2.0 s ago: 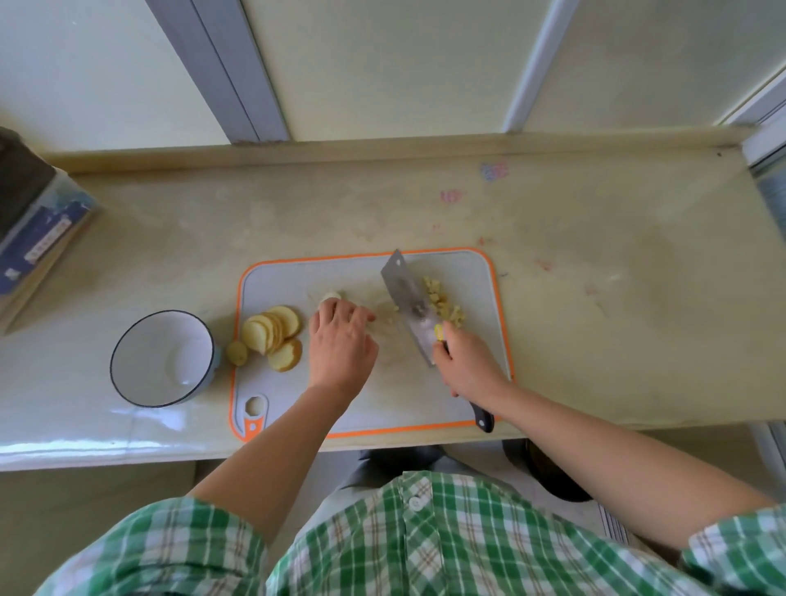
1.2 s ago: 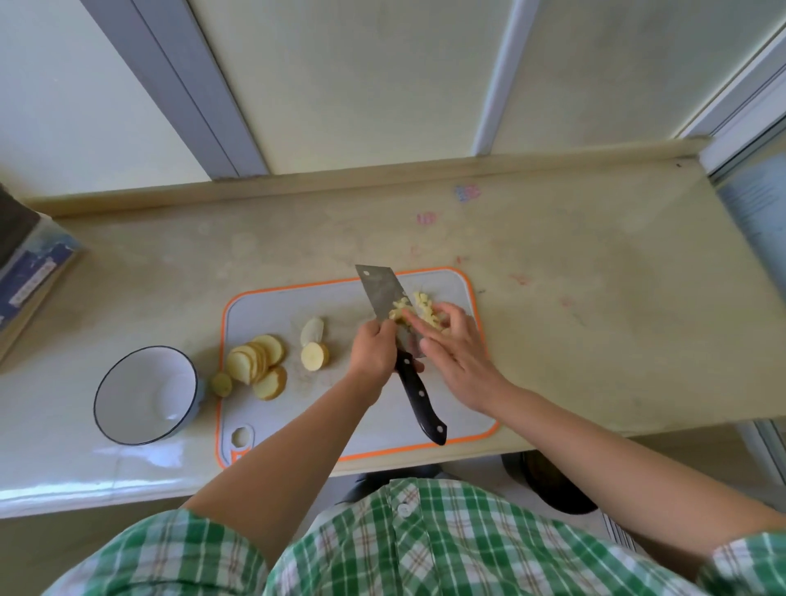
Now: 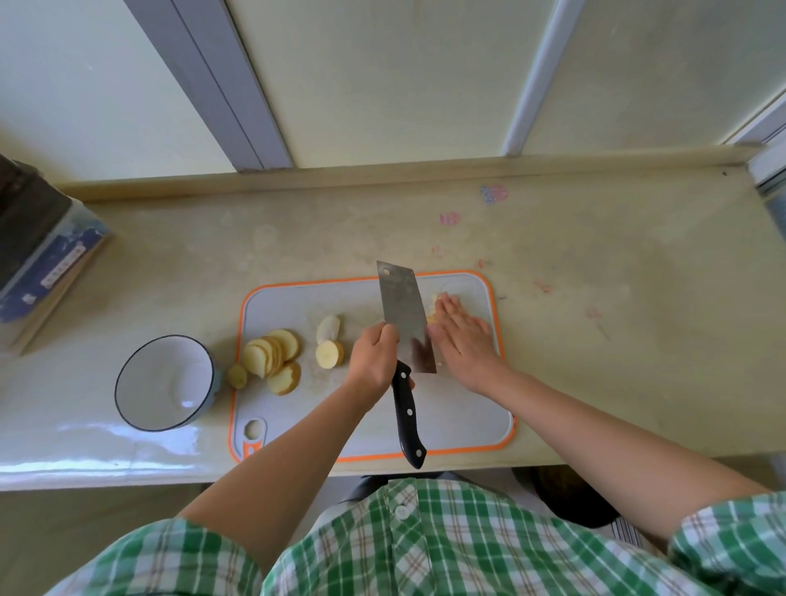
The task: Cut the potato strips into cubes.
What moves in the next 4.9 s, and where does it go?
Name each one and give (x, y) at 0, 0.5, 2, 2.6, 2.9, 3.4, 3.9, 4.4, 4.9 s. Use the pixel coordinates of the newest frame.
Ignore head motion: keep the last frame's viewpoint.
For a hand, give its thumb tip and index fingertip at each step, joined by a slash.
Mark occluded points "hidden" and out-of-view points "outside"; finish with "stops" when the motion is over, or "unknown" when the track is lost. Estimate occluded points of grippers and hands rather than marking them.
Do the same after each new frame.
cleaver with black handle: (405, 347) (402, 342) (409, 321) (411, 329) (406, 334) (415, 330) (476, 335) (480, 321) (485, 314)
small round potato slice: (328, 354) (328, 354) hidden (335, 354) (332, 350) (315, 342) hidden hidden hidden
left hand: (389, 335)/(400, 345) (386, 332)/(396, 339) (375, 319)/(373, 317) (334, 354)/(324, 348) (331, 359)/(322, 354) (308, 342)/(306, 334) (418, 309)/(421, 304) (433, 310)/(436, 306) (419, 335)/(429, 328)
right hand: (432, 324)/(437, 297) (431, 324)/(429, 297) (415, 338)/(412, 342) (421, 351)/(427, 353) (416, 355)/(425, 359) (425, 349)/(437, 350) (486, 356)/(500, 356) (492, 343)/(505, 343) (497, 337)/(510, 338)

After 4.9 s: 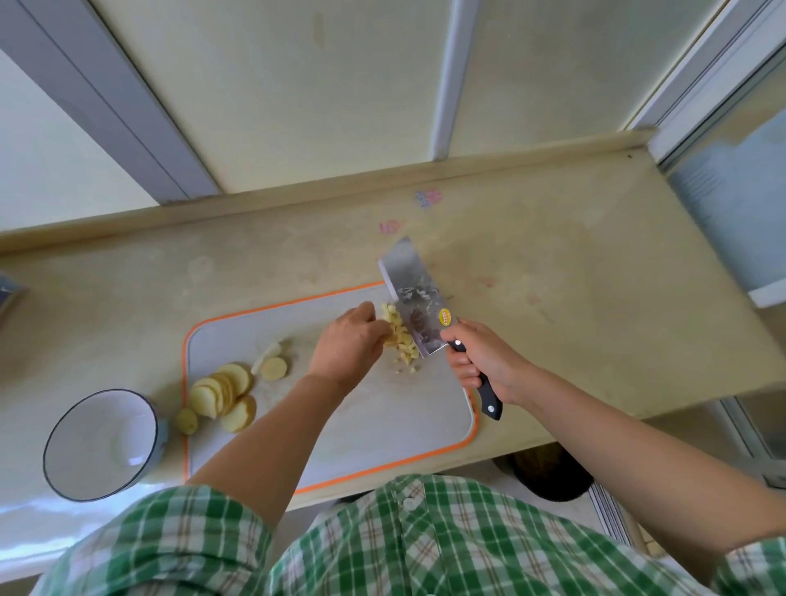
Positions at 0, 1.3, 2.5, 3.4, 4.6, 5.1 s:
cleaver with black handle: (431, 318) (403, 354) (390, 365) (398, 373) (386, 369) (395, 358)
small round potato slice: hidden (307, 352) (351, 366) (367, 368) stops
left hand: (372, 347)/(381, 339) (309, 359)/(304, 353) (355, 375)/(340, 360) (362, 373)/(355, 367) stops
right hand: (445, 339)/(457, 338) (427, 360)/(439, 364) (406, 379)/(419, 385) (405, 380)/(416, 388) (401, 382)/(395, 372) (403, 366)/(403, 360)

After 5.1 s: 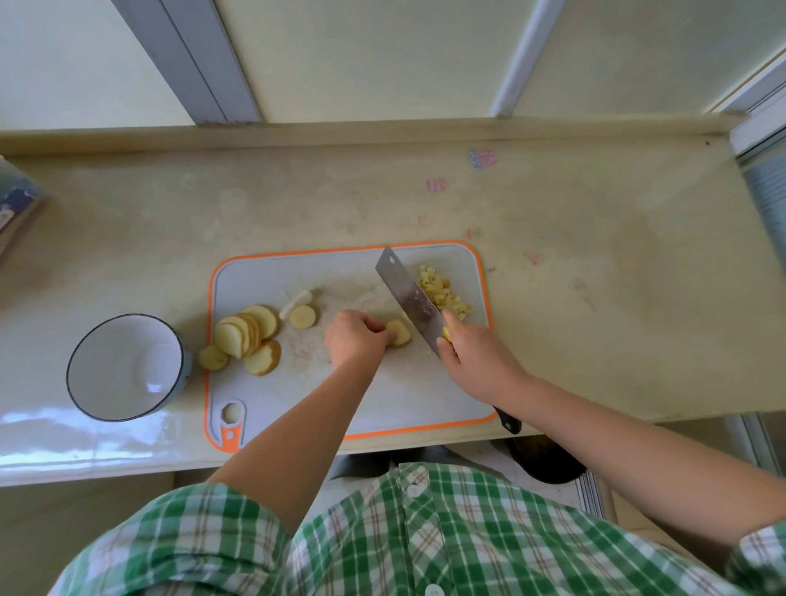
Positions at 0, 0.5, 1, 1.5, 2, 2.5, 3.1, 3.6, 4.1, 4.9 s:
cleaver with black handle: (432, 324) (421, 338) (415, 333) (414, 334) (405, 338) (429, 313) (473, 305) (432, 322) (419, 327) (418, 325)
left hand: (394, 333)/(388, 334) (390, 330)/(388, 334) (388, 331)/(389, 337) (383, 334)/(389, 343) (380, 336)/(386, 344) (390, 332)/(383, 337) (379, 347)/(397, 326) (389, 345)/(373, 321) stops
right hand: (440, 334)/(440, 327) (433, 349)/(427, 328) (425, 344)/(424, 334) (425, 344)/(420, 318) (418, 354)/(415, 336) (434, 323)/(444, 327) (474, 316)/(483, 323) (439, 329)/(444, 328) (429, 338)/(429, 334) (423, 333)/(427, 331)

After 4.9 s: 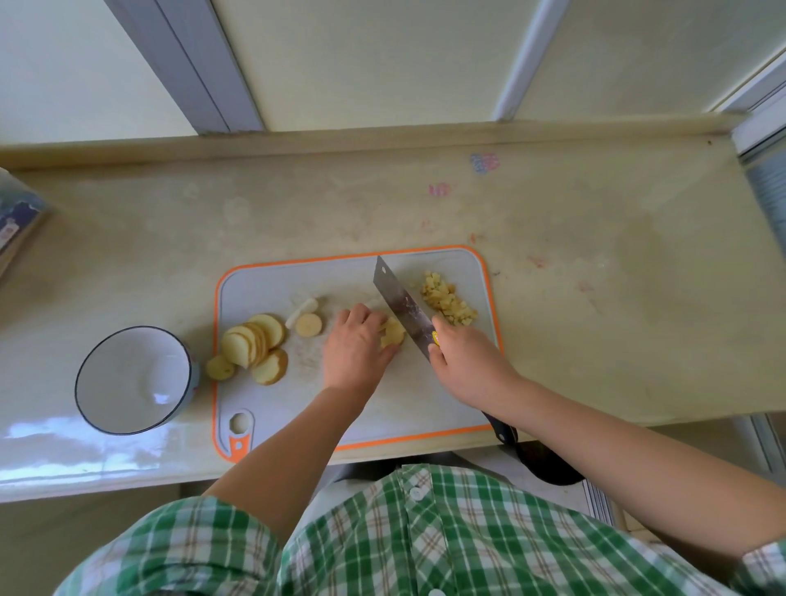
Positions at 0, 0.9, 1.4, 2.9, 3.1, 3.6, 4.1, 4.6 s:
cleaver with black handle: (425, 332) (416, 336) (419, 333) (414, 332) (412, 337) (403, 335) (410, 332) (399, 339)
left hand: (396, 345)/(382, 325) (396, 342)/(385, 325) (391, 347)/(379, 325) (387, 339)/(376, 326) (385, 342)/(375, 331) (387, 341)/(377, 330) (384, 341)/(372, 330) (385, 340)/(373, 341)
right hand: (431, 340)/(434, 338) (425, 351)/(428, 357) (425, 341)/(431, 345) (420, 339)/(429, 348) (418, 344)/(421, 350) (411, 352)/(414, 360) (415, 340)/(426, 350) (408, 350)/(411, 359)

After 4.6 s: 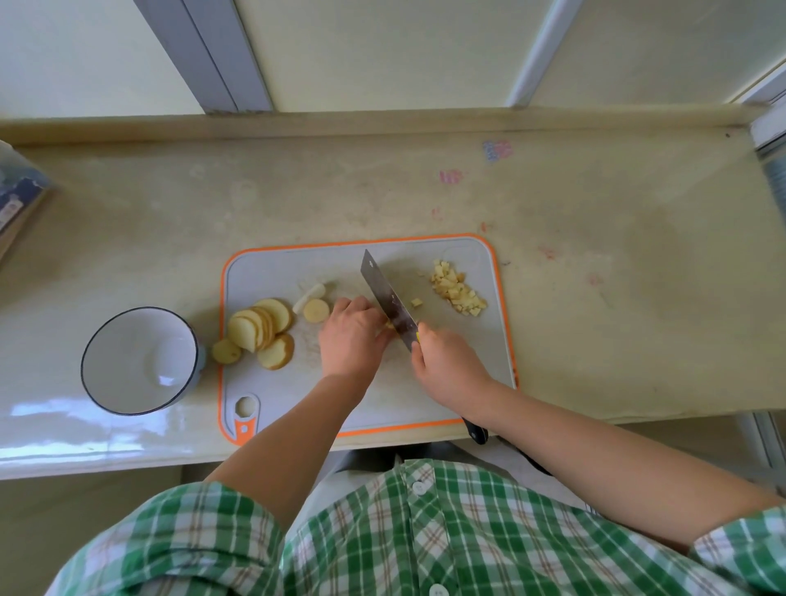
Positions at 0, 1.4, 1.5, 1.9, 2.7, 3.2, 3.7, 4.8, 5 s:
cleaver with black handle: (408, 327) (429, 309) (422, 304) (396, 305) (400, 312) (402, 314) (401, 314) (412, 315) (416, 308)
large round potato slice: hidden hidden hidden hidden (275, 325) (284, 326) (292, 323) (289, 314) (290, 288)
left hand: (393, 328)/(380, 328) (304, 327)/(292, 307) (295, 326)/(282, 305) (235, 342)/(241, 313) (283, 343)/(260, 312) (278, 334)/(262, 320) (289, 338)/(274, 317) (281, 314)/(271, 296) (276, 280)/(272, 275)
right hand: (416, 338)/(419, 348) (436, 317)/(447, 326) (425, 316)/(437, 325) (401, 314)/(413, 323) (405, 321)/(418, 327) (406, 323)/(418, 329) (406, 323)/(420, 328) (418, 324)/(428, 329) (421, 318)/(425, 322)

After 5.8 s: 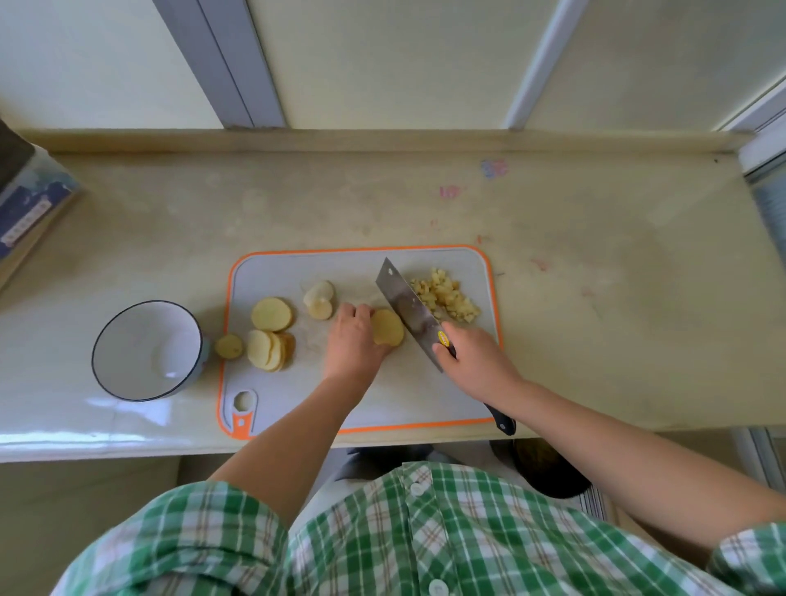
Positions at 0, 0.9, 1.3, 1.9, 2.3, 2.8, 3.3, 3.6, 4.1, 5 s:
cleaver with black handle: (429, 332) (424, 329) (422, 331) (421, 327) (415, 333) (419, 332) (417, 333) (410, 335) (413, 337) (403, 340)
left hand: (389, 343)/(371, 312) (385, 334)/(384, 319) (384, 334)/(383, 319) (386, 330)/(380, 321) (385, 331)/(381, 321) (385, 332)/(380, 322) (384, 327)/(380, 326) (382, 327)/(378, 327) (381, 329)/(379, 331) (377, 331)/(378, 335)
right hand: (437, 342)/(451, 349) (434, 341)/(440, 352) (430, 346)/(436, 355) (432, 335)/(425, 307) (428, 344)/(420, 313) (427, 344)/(427, 323) (426, 340)/(423, 327) (421, 348)/(414, 321) (423, 350)/(421, 328) (415, 358)/(408, 332)

